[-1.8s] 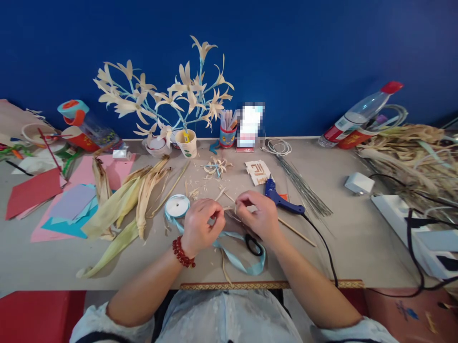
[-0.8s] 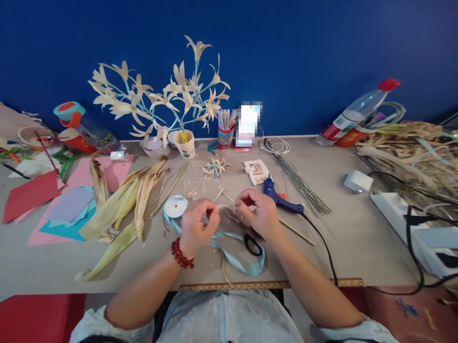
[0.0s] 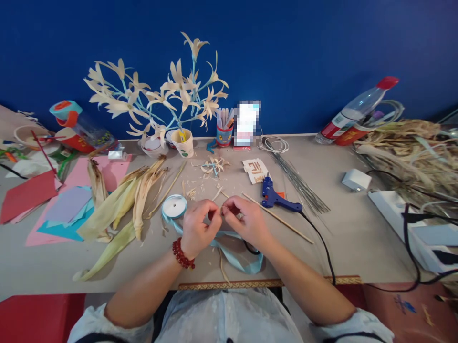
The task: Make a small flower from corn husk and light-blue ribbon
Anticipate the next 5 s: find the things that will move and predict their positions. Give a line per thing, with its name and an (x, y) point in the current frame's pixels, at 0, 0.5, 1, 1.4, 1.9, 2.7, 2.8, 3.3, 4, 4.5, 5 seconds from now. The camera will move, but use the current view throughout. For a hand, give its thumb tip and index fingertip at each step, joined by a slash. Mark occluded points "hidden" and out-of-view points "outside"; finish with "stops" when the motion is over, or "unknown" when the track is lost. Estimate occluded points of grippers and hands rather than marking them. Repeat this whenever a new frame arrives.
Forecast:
short pale corn husk strip: (221, 209) (221, 207) (223, 212) (224, 216) (226, 216) (225, 213) (225, 214) (225, 221) (230, 213) (219, 197) (201, 170)
left hand: (218, 211)/(219, 216) (213, 210)/(220, 207) (212, 206)/(223, 207) (221, 210)/(218, 215) (224, 213)/(220, 217) (220, 208)/(218, 214) (220, 211)/(219, 215) (222, 216)/(220, 220) (217, 209)/(218, 212) (214, 201)/(213, 204) (202, 170)/(203, 173)
right hand: (226, 213)/(225, 214) (232, 203)/(228, 212) (227, 220)/(230, 221) (229, 216)/(232, 219) (228, 217)/(232, 221) (230, 212)/(230, 215) (227, 214)/(230, 218) (230, 220)/(235, 222) (235, 213)/(239, 216) (232, 203)/(234, 211) (224, 217)/(228, 223)

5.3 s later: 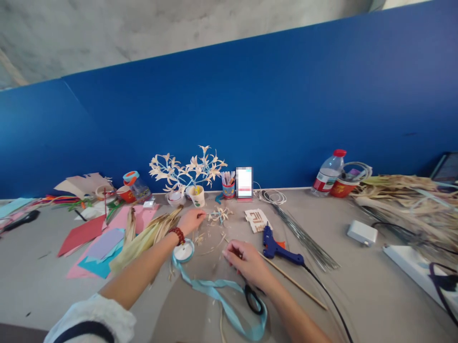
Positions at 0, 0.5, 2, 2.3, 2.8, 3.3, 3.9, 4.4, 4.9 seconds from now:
long narrow yellowish corn husk strip: hidden hidden hidden (164, 229) (217, 282) (214, 266) (171, 240) (177, 242) (177, 242)
wide pale green corn husk: (123, 293) (123, 293) (123, 293) (123, 293) (123, 293) (123, 293) (123, 293) (123, 293) (99, 297)
left hand: (206, 216)/(207, 219) (190, 234)/(192, 236) (173, 236)/(174, 239) (165, 235)/(166, 236) (193, 271)/(204, 268) (192, 257)/(192, 250) (175, 238)/(174, 253) (135, 249)/(133, 255) (112, 267)/(103, 279)
right hand: (223, 252)/(228, 261) (225, 255)/(227, 262) (221, 267)/(224, 272) (220, 268)/(223, 272) (215, 264)/(218, 273) (212, 270)/(221, 276) (209, 269)/(219, 281) stops

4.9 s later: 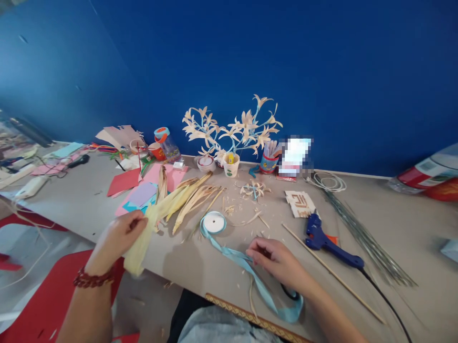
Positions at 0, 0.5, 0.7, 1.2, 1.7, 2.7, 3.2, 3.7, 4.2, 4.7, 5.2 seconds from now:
wide pale green corn husk: (142, 240) (247, 241) (254, 238) (255, 237) (254, 239) (198, 208) (204, 212) stops
thin curling pale corn husk strip: hidden hidden hidden hidden hidden (309, 233) (277, 249) (267, 237) (267, 235) (265, 228) (269, 231)
left hand: (151, 220)/(144, 228) (244, 234)/(241, 241) (250, 236)/(249, 239) (257, 237)/(255, 233) (260, 244)/(259, 241) (198, 202)/(192, 194) (262, 238)/(270, 241) (260, 231)/(257, 240) (256, 233)/(261, 233) (257, 229)/(259, 232) (250, 224)/(259, 223)
right hand: (248, 250)/(254, 260) (258, 253)/(256, 246) (262, 249)/(267, 250) (263, 248)/(267, 249) (262, 247)/(269, 250) (312, 235)/(315, 238) (279, 255)/(278, 251) (264, 239)/(267, 242) (273, 228)/(281, 258) (280, 230)/(267, 216) (276, 233)/(276, 243)

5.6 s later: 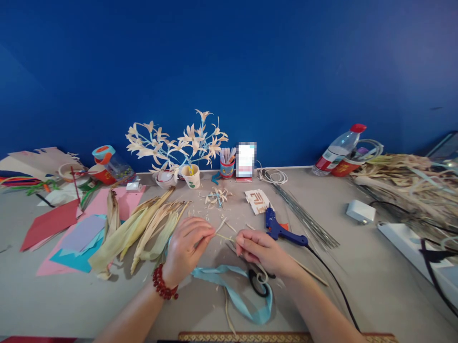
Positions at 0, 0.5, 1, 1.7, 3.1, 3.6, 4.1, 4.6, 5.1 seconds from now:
thin curling pale corn husk strip: (230, 240) (232, 237) (229, 238) (235, 247) (228, 240) (227, 246) (224, 243) (224, 243) (229, 251)
left hand: (210, 234)/(217, 234) (218, 242)/(219, 231) (218, 237)/(220, 239) (215, 246)/(228, 241) (216, 242)/(228, 238) (227, 251)/(224, 249) (222, 243)/(221, 245) (222, 240)/(220, 242) (230, 254)/(228, 254)
right hand: (238, 237)/(239, 254) (242, 232)/(244, 250) (237, 237)/(237, 238) (238, 225)/(241, 247) (229, 242)/(229, 264) (224, 251)/(228, 268) (227, 246)/(226, 246) (228, 248)/(225, 248) (235, 248)/(236, 254)

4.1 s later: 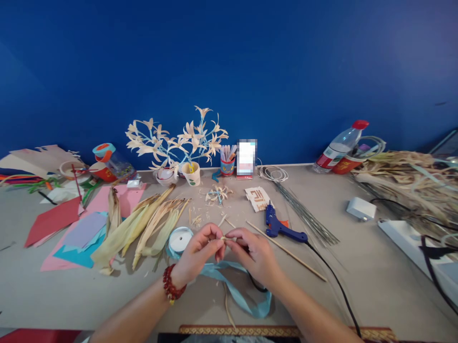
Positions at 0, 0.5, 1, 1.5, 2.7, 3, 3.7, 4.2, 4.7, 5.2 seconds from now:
thin curling pale corn husk strip: (224, 239) (224, 240) (229, 247) (228, 240) (225, 236) (224, 234) (224, 240) (226, 239) (223, 236) (226, 239)
left hand: (222, 239)/(221, 241) (222, 237)/(220, 239) (230, 250)/(227, 250) (226, 243)/(222, 242) (220, 241)/(221, 231) (220, 245)/(226, 237) (220, 239)/(220, 233) (221, 238)/(222, 235) (220, 244)/(223, 240) (221, 240)/(222, 235)
right hand: (227, 243)/(226, 242) (228, 244)/(225, 244) (234, 245)/(236, 250) (239, 241)/(236, 239) (233, 243)/(228, 242) (233, 242)/(231, 245) (231, 244)/(227, 246) (233, 246)/(228, 249) stops

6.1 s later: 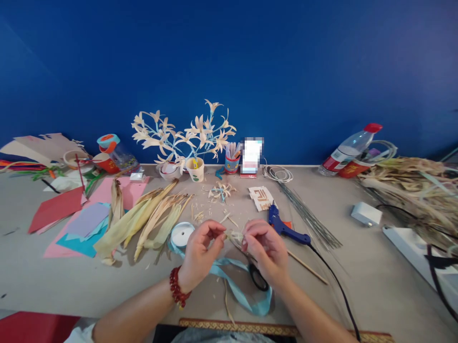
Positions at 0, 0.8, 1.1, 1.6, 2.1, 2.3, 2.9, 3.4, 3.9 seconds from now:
thin curling pale corn husk strip: (234, 236) (232, 240) (240, 227) (242, 236) stops
left hand: (223, 234)/(224, 230) (224, 241)/(229, 239) (222, 232)/(222, 231) (225, 235)/(224, 233) (224, 233)/(223, 230) (224, 233)/(223, 232) (226, 239)/(228, 228) (228, 241)/(230, 242) (225, 237)/(228, 235)
right hand: (251, 237)/(247, 239) (236, 238)/(234, 237) (284, 213)/(271, 200) (233, 237)/(230, 238) (242, 230)/(242, 238) (243, 228)/(244, 237) (239, 232)/(239, 241) (238, 233)/(238, 244) (239, 232)/(238, 239)

